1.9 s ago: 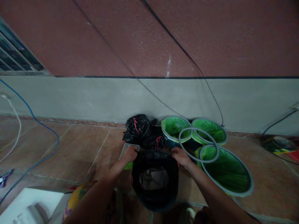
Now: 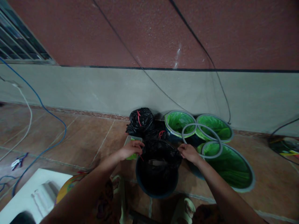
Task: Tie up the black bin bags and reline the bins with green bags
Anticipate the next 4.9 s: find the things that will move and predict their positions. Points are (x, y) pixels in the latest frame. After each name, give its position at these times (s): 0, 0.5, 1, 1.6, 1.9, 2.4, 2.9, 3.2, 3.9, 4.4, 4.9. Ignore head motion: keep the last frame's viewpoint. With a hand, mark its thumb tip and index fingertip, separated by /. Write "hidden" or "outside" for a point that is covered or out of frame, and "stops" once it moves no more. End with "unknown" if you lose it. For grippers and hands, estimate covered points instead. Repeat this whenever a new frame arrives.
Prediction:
black bin bag with red drawstring: (159, 162) (157, 170) (157, 169) (156, 170) (154, 169) (154, 172) (153, 171) (154, 171) (157, 169) (158, 167) (157, 171)
left hand: (142, 152)/(144, 147) (154, 150)/(156, 145) (162, 154)/(164, 146) (158, 141)/(160, 136) (148, 132)/(151, 128) (156, 137)/(159, 133) (150, 134)/(153, 130) (152, 134)/(155, 131) (160, 155)/(163, 155) (154, 142)/(156, 144) (160, 153)/(159, 156)
right hand: (178, 148)/(179, 152) (160, 153)/(157, 148) (162, 146)/(157, 143) (155, 157)/(152, 155) (155, 155)/(154, 149) (149, 154)/(148, 154) (151, 155)/(150, 150) (152, 156)/(151, 154) (157, 145)/(156, 148) (163, 141)/(161, 143) (156, 146)/(153, 148)

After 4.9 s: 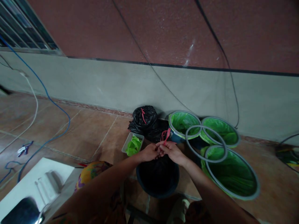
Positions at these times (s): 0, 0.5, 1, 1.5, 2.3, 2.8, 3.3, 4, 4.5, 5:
left hand: (162, 153)/(161, 156) (166, 153)/(163, 159) (161, 150)/(160, 151) (160, 153)/(163, 155) (162, 151)/(161, 153) (163, 152)/(163, 153) (165, 152)/(163, 154) (163, 153)/(163, 156) (161, 151)/(161, 154) (157, 151)/(155, 156)
right hand: (159, 145)/(156, 147) (159, 149)/(156, 146) (161, 153)/(162, 158) (162, 150)/(158, 150) (163, 148)/(162, 150) (163, 152)/(163, 154) (168, 151)/(166, 152) (170, 152)/(166, 152) (176, 145)/(174, 149) (177, 148)/(175, 151)

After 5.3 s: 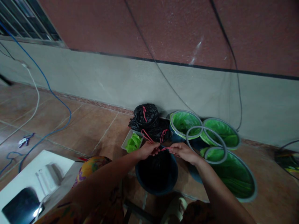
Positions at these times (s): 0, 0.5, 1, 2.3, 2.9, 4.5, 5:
black bin bag with red drawstring: (158, 167) (158, 168) (158, 169) (158, 169) (158, 169) (155, 173) (163, 153)
left hand: (161, 143)/(160, 150) (164, 156)/(162, 159) (164, 152)/(163, 155) (159, 148)/(163, 149) (161, 150)/(162, 151) unknown
right hand: (169, 149)/(169, 153) (164, 146)/(162, 148) (163, 144)/(159, 152) (160, 151)/(157, 151) (163, 151)/(161, 154) (157, 161)/(153, 162) (172, 135)/(169, 129)

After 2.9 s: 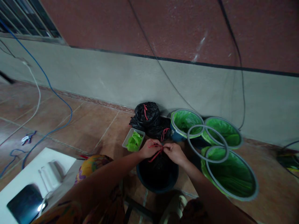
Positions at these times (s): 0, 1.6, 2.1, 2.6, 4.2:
black bin bag with red drawstring: (159, 167) (156, 171) (164, 151) (153, 111) (145, 119)
right hand: (164, 149)/(162, 152) (158, 159)/(154, 160) (174, 134)/(170, 127) (164, 97)/(162, 96) (141, 135)/(137, 132)

